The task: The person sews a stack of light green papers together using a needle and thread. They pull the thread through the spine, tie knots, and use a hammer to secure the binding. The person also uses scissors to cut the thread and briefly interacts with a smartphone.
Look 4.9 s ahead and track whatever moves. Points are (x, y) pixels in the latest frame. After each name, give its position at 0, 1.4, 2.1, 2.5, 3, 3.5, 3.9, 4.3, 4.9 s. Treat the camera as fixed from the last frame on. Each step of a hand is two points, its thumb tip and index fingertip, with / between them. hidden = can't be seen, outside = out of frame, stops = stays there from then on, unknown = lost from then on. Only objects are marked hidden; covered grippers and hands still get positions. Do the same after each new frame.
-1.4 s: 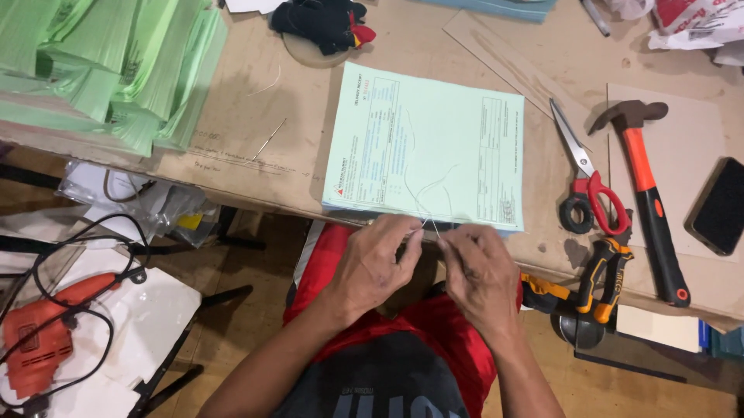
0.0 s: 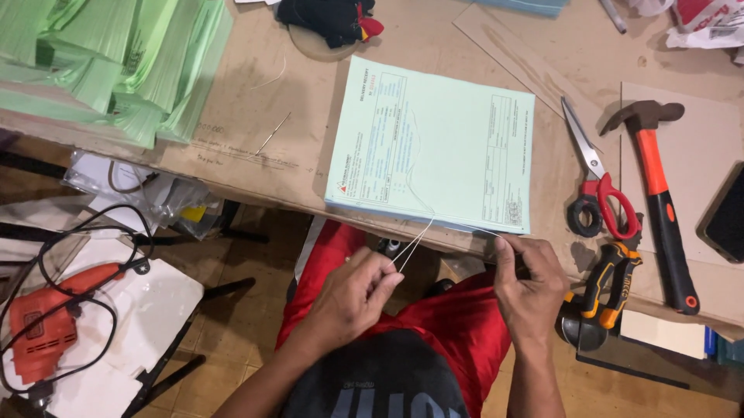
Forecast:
left hand: (396, 280)/(388, 283) (410, 223)/(416, 216) (409, 229)/(427, 208) (398, 262)/(389, 230) (416, 254)/(410, 230) (410, 237)/(422, 233) (416, 247)/(427, 241) (404, 274)/(415, 274) (348, 270)/(384, 275)
right hand: (499, 245)/(502, 237) (470, 227)/(466, 224) (435, 228)/(444, 228) (438, 228)/(444, 218) (507, 238)/(482, 214) (482, 212)/(458, 227) (462, 144)/(447, 152) (433, 114)/(433, 121) (486, 159)/(481, 166)

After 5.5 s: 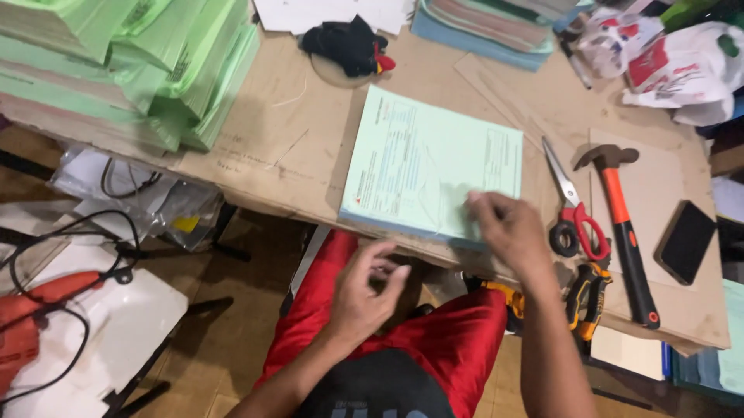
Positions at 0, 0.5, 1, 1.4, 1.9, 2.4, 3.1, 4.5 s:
white binding thread: (428, 230) (441, 231) (435, 232) (424, 229) (439, 223) (441, 229) (479, 209) (477, 211)
claw hammer with orange and black handle: (622, 224) (622, 224) (622, 224) (622, 224) (622, 224) (642, 217) (587, 307) (597, 332)
left hand: (406, 269)/(396, 243) (430, 237)/(439, 242) (426, 242)/(433, 247) (417, 241)/(417, 250) (428, 238)/(425, 250) (426, 251)/(415, 259) (474, 208)/(469, 227) (451, 225)/(474, 221)
right hand: (469, 198)/(462, 211) (463, 183)/(454, 197) (481, 219)/(480, 233) (428, 209)/(426, 210) (564, 196)/(547, 195) (637, 227)/(641, 216) (578, 302)/(561, 285) (582, 321)/(595, 297)

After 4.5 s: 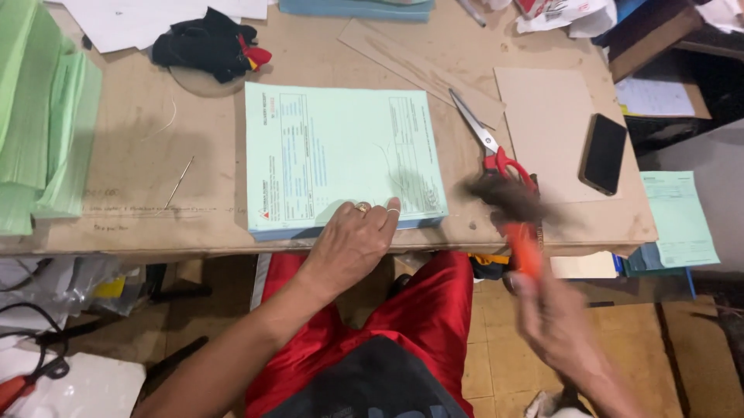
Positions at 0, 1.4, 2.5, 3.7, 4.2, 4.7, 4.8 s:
white binding thread: (395, 192) hidden hidden hidden (354, 220) stops
claw hammer with orange and black handle: (532, 279) (461, 279) (381, 256) (497, 109) stops
pliers with black and yellow handles: (527, 232) (527, 232) (527, 232) (543, 229) (556, 125) (537, 111) (537, 111)
left hand: (374, 213)/(395, 202) (295, 172)/(296, 151) (281, 142)/(282, 136) (282, 155)/(276, 142) unknown
right hand: (518, 271)/(525, 243) (439, 275)/(436, 230) (358, 261)/(350, 213) (515, 243)/(552, 218) (541, 145)/(570, 121) (580, 153)/(634, 149) (586, 146)/(634, 141)

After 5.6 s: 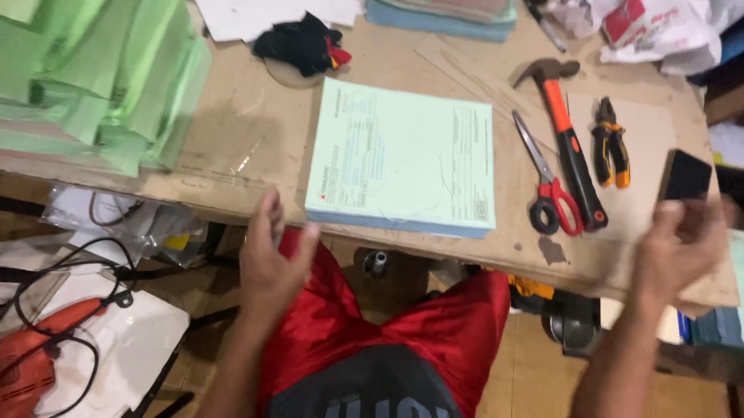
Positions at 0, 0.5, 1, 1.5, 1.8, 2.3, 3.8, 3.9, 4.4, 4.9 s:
stack of light green forms with blue spine: (403, 156) (406, 159) (408, 189) stops
white binding thread: (401, 216) (401, 216) (401, 216) (431, 271) (411, 260) (392, 262) (402, 272) (401, 274) (409, 261) (399, 267)
left hand: (315, 227)/(281, 187) (327, 184)/(312, 150) (329, 244)/(316, 215) (407, 270)/(425, 246) (400, 289)/(403, 272) (394, 282)/(408, 280) (396, 301)/(392, 296) (399, 306)/(395, 302) (395, 268)/(395, 264) (401, 277)/(388, 278)
right hand: (658, 206)/(684, 204) (485, 212)/(503, 194) (497, 271)/(500, 263) (458, 280)/(453, 277) (461, 271)/(456, 277) (447, 277)/(441, 262) (486, 265)/(454, 239) (474, 261)/(441, 236) (465, 273)/(468, 282) (428, 234)/(416, 249)

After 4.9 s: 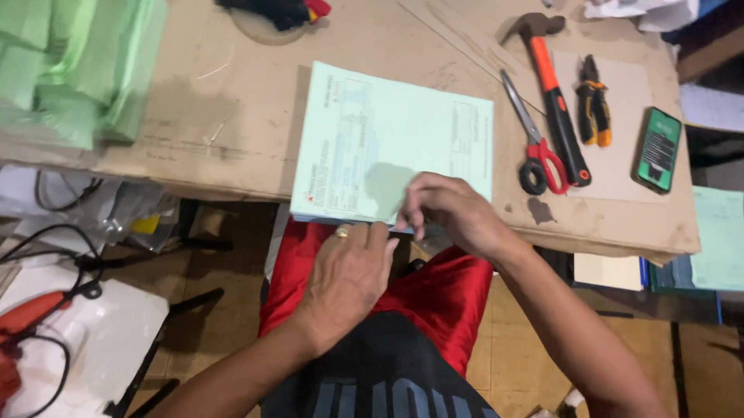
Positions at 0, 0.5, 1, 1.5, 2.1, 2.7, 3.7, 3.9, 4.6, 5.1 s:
white binding thread: (399, 229) (410, 218) (408, 200) (393, 223) (413, 230) (433, 175) (414, 179) (409, 180) (421, 178) (413, 184)
left hand: (397, 241)/(382, 243) (400, 235)/(373, 245) (389, 235)/(364, 258) (386, 240)/(372, 222) (386, 223)/(404, 211) (399, 175)/(416, 155) (409, 202)/(409, 158) (406, 204)/(406, 158) (415, 200)/(414, 161) (409, 199)/(413, 165)
right hand: (424, 194)/(413, 211) (418, 190)/(402, 200) (441, 182)/(436, 191) (445, 216)/(428, 226) (428, 286)/(412, 287) (464, 258)/(451, 249) (652, 133)/(697, 136) (652, 138)/(699, 144) (669, 176)/(659, 176) (732, 170)/(699, 160)

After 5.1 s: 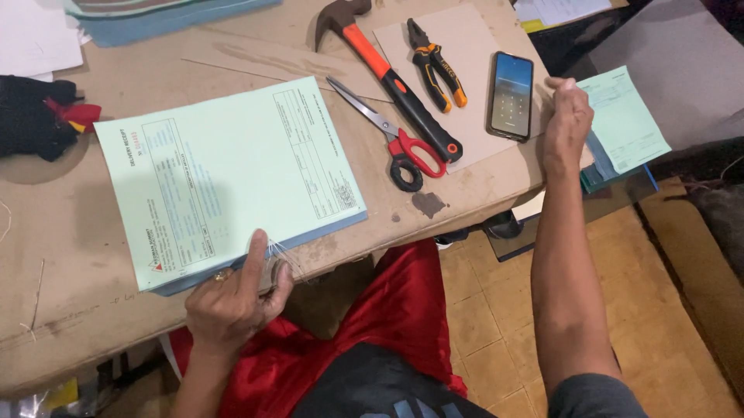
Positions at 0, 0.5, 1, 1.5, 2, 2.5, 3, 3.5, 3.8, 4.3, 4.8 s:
white binding thread: (276, 248) (276, 249) (274, 249) (275, 249) (276, 248) (274, 249) (271, 247) (255, 260) (259, 252) (251, 258) (258, 251)
left hand: (282, 262)/(260, 233) (283, 264)/(260, 235) (282, 263)/(260, 235) (281, 263)/(259, 234) (283, 264)/(260, 234) (279, 273)/(258, 236) (280, 272)/(257, 234) (262, 280)/(231, 258) (250, 282)/(249, 295) (255, 270)/(253, 307) (249, 263)/(250, 309)
right hand: (572, 83)/(547, 79) (531, 102)/(512, 98) (539, 104)/(516, 103) (532, 100)/(516, 91) (533, 95)/(509, 91) (533, 91)/(550, 74) (547, 111)/(532, 108) (558, 128)/(544, 123) (327, 259)/(318, 250) (264, 233)/(258, 243) (219, 188)/(257, 204)

